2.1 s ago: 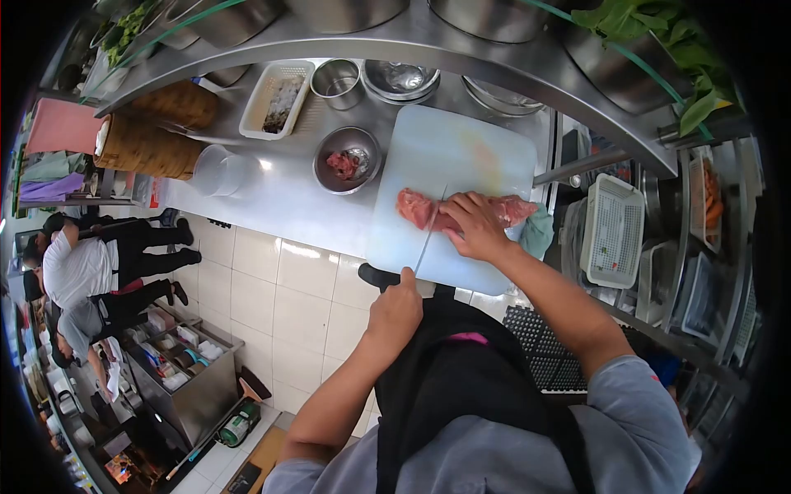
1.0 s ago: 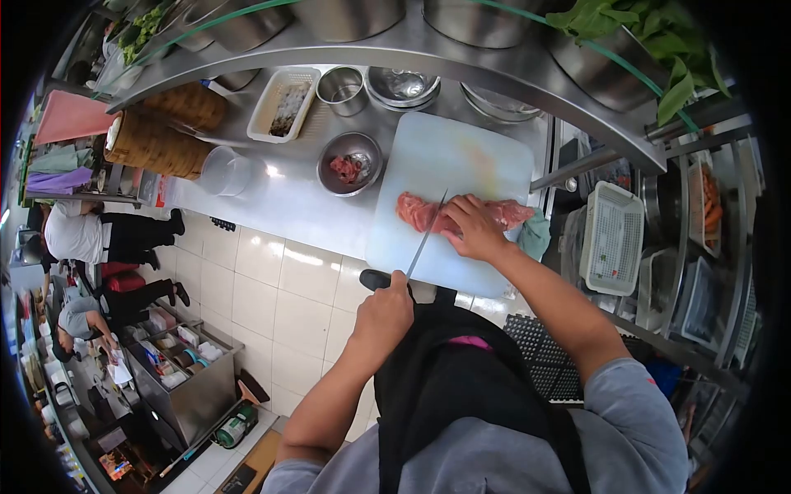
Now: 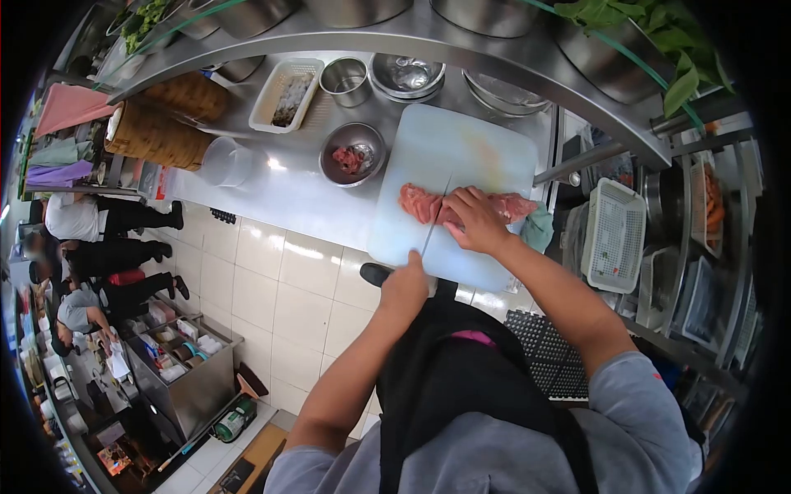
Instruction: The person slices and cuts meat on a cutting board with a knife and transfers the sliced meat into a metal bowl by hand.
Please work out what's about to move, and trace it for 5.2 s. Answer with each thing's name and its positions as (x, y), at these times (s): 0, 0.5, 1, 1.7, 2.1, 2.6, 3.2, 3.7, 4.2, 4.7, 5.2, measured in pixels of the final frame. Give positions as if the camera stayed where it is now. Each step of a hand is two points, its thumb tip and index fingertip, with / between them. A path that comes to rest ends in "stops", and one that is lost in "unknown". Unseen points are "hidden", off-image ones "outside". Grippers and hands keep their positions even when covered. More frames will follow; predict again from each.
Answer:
kitchen knife with yellow handle: (430, 230) (428, 233) (425, 238) (371, 262) (373, 267) (373, 265) (394, 241) (395, 239) (399, 231) (403, 223) (398, 234)
long piece of raw meat: (488, 209) (485, 210) (495, 153) stops
bunch of sliced raw meat: (419, 203) (419, 203) (419, 203) (417, 211) (431, 215) (421, 205) (424, 215) stops
left hand: (418, 267)/(410, 259) (416, 272)/(408, 270) (415, 273)/(407, 270) (374, 302)/(366, 305) (373, 301)/(364, 299) (374, 296)/(365, 294) (386, 285)/(377, 285) (382, 283)/(375, 279) (377, 276)/(374, 263) (381, 268)/(377, 256) (374, 271)/(373, 260)
right hand: (450, 224)/(448, 202) (462, 223)/(459, 196) (483, 157)/(484, 126) (412, 219)/(401, 200) (420, 222)/(409, 207) (417, 219)/(403, 196) (428, 224)/(420, 210) stops

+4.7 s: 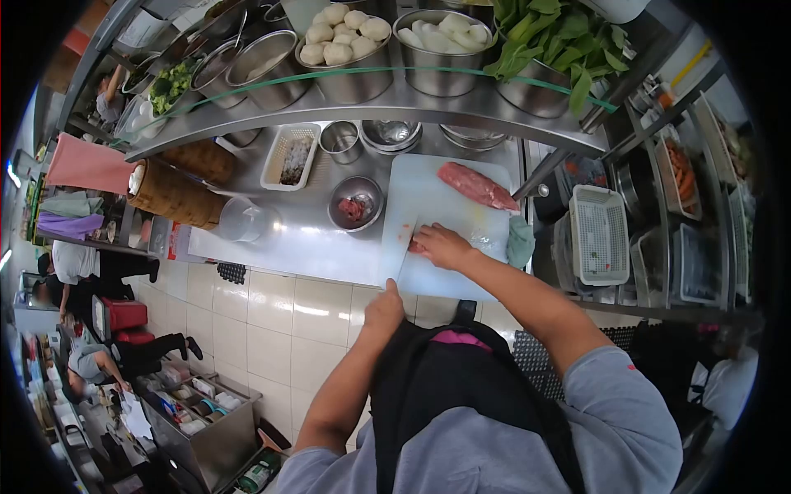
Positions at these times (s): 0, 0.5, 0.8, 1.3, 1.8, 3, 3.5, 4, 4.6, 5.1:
kitchen knife with yellow handle: (405, 256) (402, 264) (406, 255) (407, 264) (411, 254) (414, 252) (412, 264) (414, 263) (419, 250) (420, 248)
left hand: (392, 297)/(387, 287) (387, 298)/(384, 289) (392, 292)/(388, 283) (393, 298)/(390, 291) (400, 288)/(395, 282) (399, 287)/(396, 281) (397, 299)/(394, 292) (401, 296)/(396, 290) (405, 283)/(401, 277) (404, 280)/(399, 275)
right hand: (423, 251)/(419, 241) (426, 253)/(420, 241) (426, 253)/(419, 239) (425, 254)/(420, 240) (424, 254)/(421, 241) (427, 251)/(425, 231) (433, 252)/(428, 239) (432, 253)/(430, 240) (433, 254)/(432, 235) (433, 253)/(435, 235)

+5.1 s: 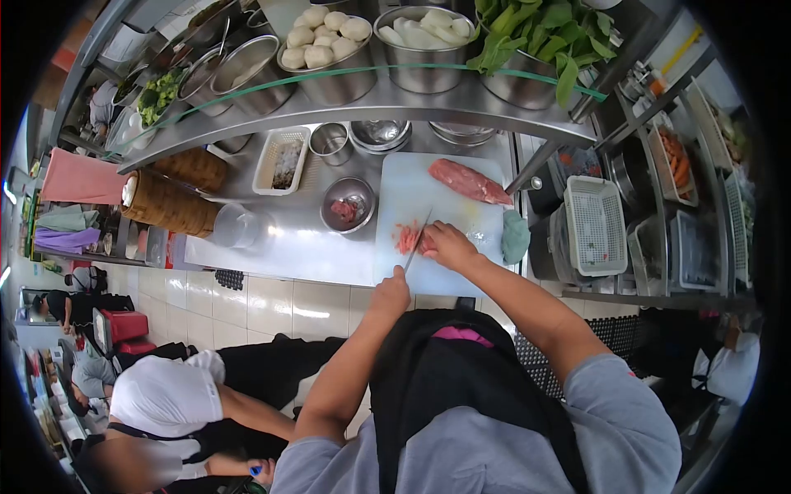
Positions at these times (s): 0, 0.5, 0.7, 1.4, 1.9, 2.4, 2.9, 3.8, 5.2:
kitchen knife with yellow handle: (414, 247) (412, 251) (417, 256) (421, 249) (422, 253) (417, 266) (419, 260) (427, 257) (430, 253)
left hand: (399, 280)/(394, 274) (397, 283)/(391, 278) (405, 292)/(399, 287) (408, 281)/(402, 277) (407, 288)/(404, 282) (401, 300)/(398, 294) (404, 293)/(397, 288) (414, 290)/(409, 284) (417, 287)/(412, 281)
right hand: (427, 251)/(429, 233) (433, 254)/(432, 233) (434, 254)/(432, 235) (435, 255)/(432, 233) (436, 254)/(435, 237) (435, 253)/(438, 238) (437, 256)/(439, 240) (438, 255)/(439, 237) (441, 257)/(444, 243)

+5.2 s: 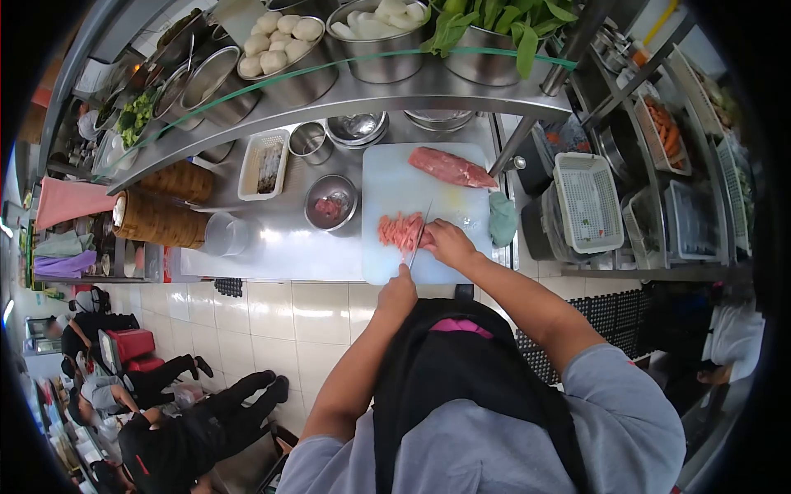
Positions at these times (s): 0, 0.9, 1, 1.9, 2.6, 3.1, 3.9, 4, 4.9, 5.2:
kitchen knife with yellow handle: (417, 243) (409, 258) (411, 261) (415, 261) (412, 256) (370, 277) (314, 283) (313, 282) (340, 302) (368, 270)
bunch of sliced raw meat: (403, 231) (404, 232) (404, 231) (405, 232) (405, 232) (405, 230) (412, 235) (412, 233) (337, 204) (336, 203)
left hand: (406, 278)/(402, 272) (395, 294)/(390, 288) (397, 297)/(392, 290) (398, 296)/(394, 288) (400, 284)/(392, 276) (351, 313)/(342, 296) (303, 325)/(294, 314) (304, 324)/(295, 314) (337, 333)/(329, 326) (372, 307)/(362, 293)
right hand: (428, 246)/(430, 232) (433, 243)/(432, 236) (433, 243)/(432, 235) (435, 241)/(434, 238) (434, 241)/(434, 232) (418, 246)/(411, 232) (397, 235)/(396, 229) (397, 232)/(395, 227) (326, 176)/(330, 179) (430, 224)/(426, 212)

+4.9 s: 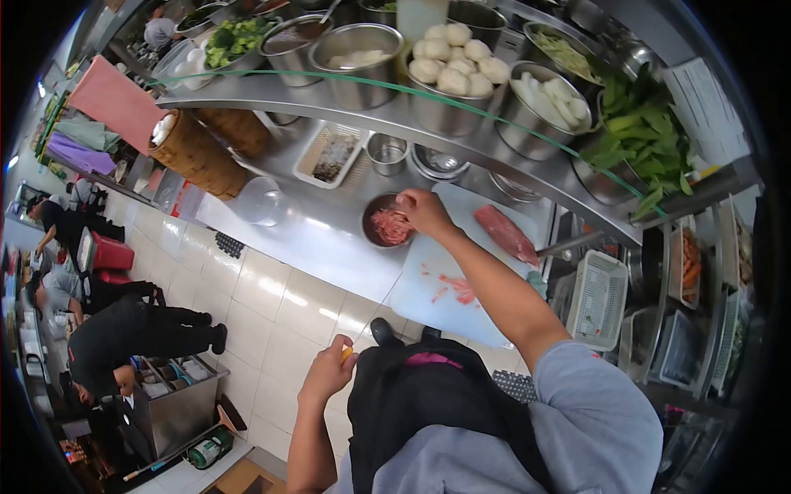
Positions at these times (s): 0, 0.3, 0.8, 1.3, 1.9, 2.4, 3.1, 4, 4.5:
kitchen knife with yellow handle: (368, 324) (401, 300) (412, 302) (419, 303) (382, 303) (366, 294) (413, 293) (441, 298) (444, 296)
long piece of raw meat: (506, 233) (506, 233) (506, 233) (506, 233) (506, 233) (506, 233) (484, 280) stops
left hand: (355, 352)/(348, 342) (392, 336)/(387, 320) (397, 333)/(399, 323) (405, 331)/(407, 321) (365, 334)/(367, 327) (358, 329)/(360, 320) (400, 326)/(391, 321) (421, 336)/(417, 328) (425, 331)/(421, 324)
right hand: (401, 197)/(401, 201) (473, 280)/(473, 268) (460, 296)/(463, 272) (431, 280)/(436, 259) (439, 269)/(430, 263) (413, 243)/(414, 235) (478, 296)/(466, 269) (466, 293)/(462, 272) (469, 293)/(462, 272)

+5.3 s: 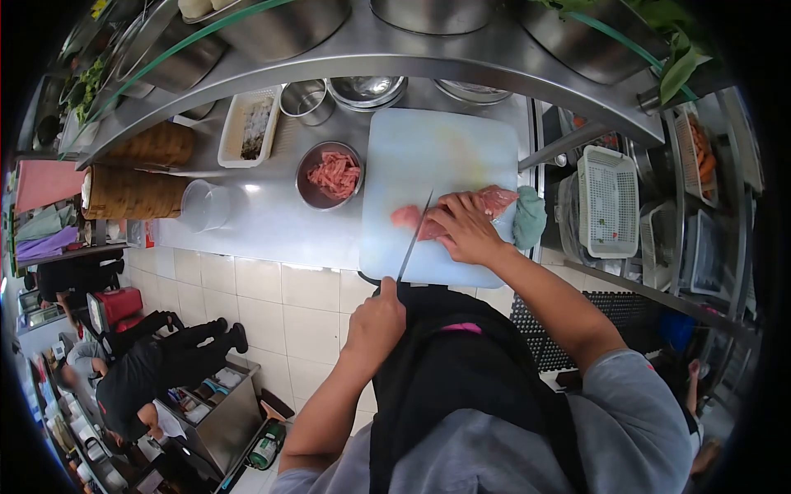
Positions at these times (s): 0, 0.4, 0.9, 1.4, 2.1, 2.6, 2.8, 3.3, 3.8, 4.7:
kitchen knife with yellow handle: (412, 247) (420, 228) (408, 245) (422, 224) (413, 248) (428, 213) (421, 235) (416, 250) (430, 212) (429, 225)
left hand: (393, 298)/(384, 291) (408, 276)/(400, 267) (396, 291)/(386, 279) (411, 269)/(404, 261) (396, 300)/(387, 291) (417, 255)/(408, 245) (411, 279)/(402, 269) (397, 299)/(389, 292) (418, 253)/(410, 243) (415, 272)/(408, 263)

